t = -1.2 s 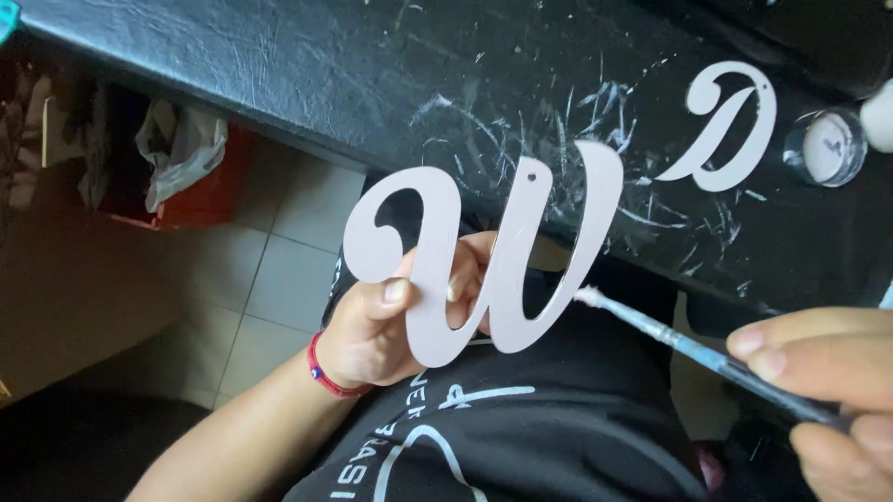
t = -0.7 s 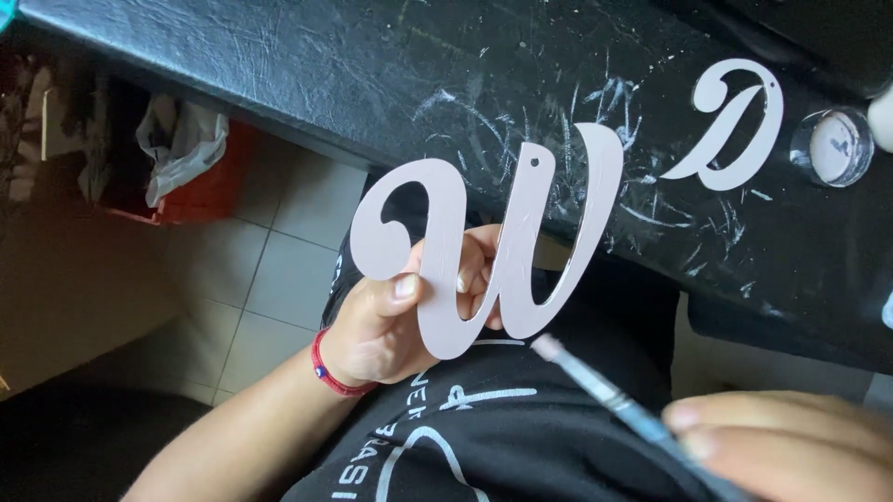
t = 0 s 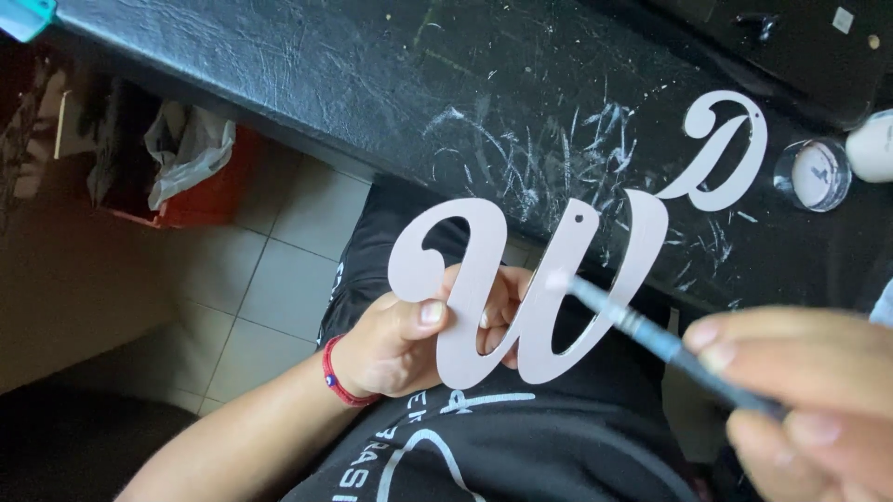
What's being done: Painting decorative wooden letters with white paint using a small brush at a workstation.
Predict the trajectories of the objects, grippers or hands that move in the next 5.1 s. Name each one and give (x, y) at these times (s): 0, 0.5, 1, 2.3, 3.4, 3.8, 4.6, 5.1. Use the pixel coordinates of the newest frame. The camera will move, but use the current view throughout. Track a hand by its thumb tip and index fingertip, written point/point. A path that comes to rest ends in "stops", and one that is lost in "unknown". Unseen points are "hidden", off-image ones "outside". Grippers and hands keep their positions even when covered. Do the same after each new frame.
wooden letter W: (527, 287) (518, 278) (528, 288) (523, 293) (510, 316) (517, 321) stops
small paintbrush: (691, 360) (630, 451) (712, 344) (792, 387) (855, 356) (876, 295) outside outside
left hand: (441, 313)/(488, 330) (431, 304)/(480, 314) (441, 313)/(496, 321) (449, 320)/(491, 328) (436, 322)/(530, 326) (442, 322)/(516, 348) (437, 324)/(473, 372) (439, 322)/(463, 375)
right hand: (753, 442)/(794, 419) outside/(665, 456) (815, 437)/(724, 376) (866, 462)/(818, 408) outside/(880, 337) outside/(868, 280) outside outside

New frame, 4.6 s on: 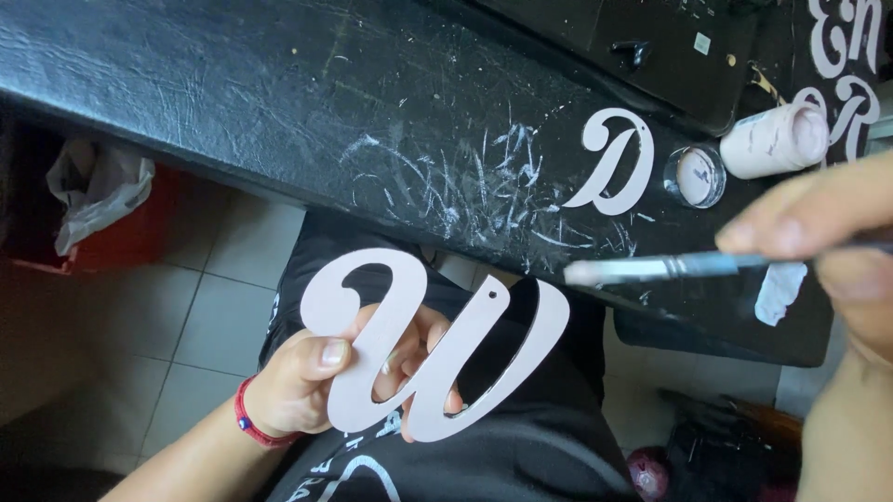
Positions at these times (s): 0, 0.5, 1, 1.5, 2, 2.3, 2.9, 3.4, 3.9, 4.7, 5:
wooden letter W: (433, 343) (433, 343) (434, 342) (441, 345) (448, 332) (453, 339) (455, 332) (467, 338) (513, 359) (731, 268) (792, 294)
small paintbrush: (746, 259) (741, 259) (732, 294) (732, 214) (744, 292) (751, 210) (744, 270) (747, 240) outside (805, 366) (885, 425)
white paper wipe: (780, 290) (780, 290) (780, 290) (780, 290) (780, 290) (780, 290) (780, 290) (780, 290) (780, 290) (848, 321) outside
left hand: (345, 351)/(393, 393) (348, 349)/(384, 397) (350, 345)/(424, 373) (355, 348)/(413, 388) (368, 333)/(423, 370) (379, 337)/(443, 361) (377, 327)/(417, 358) (395, 331)/(443, 357) (472, 325)/(502, 370) (716, 212)/(730, 263) (795, 247)/(782, 282)
right hand: (822, 279)/(761, 244) (794, 239)/(755, 233) (786, 286)/(766, 254) (804, 209)/(813, 175) (788, 283)/(823, 264) (789, 202)/(830, 179) (772, 256)/(809, 231) (751, 234)/(784, 214) outside (809, 369)/(799, 334) (872, 415)/(872, 401)

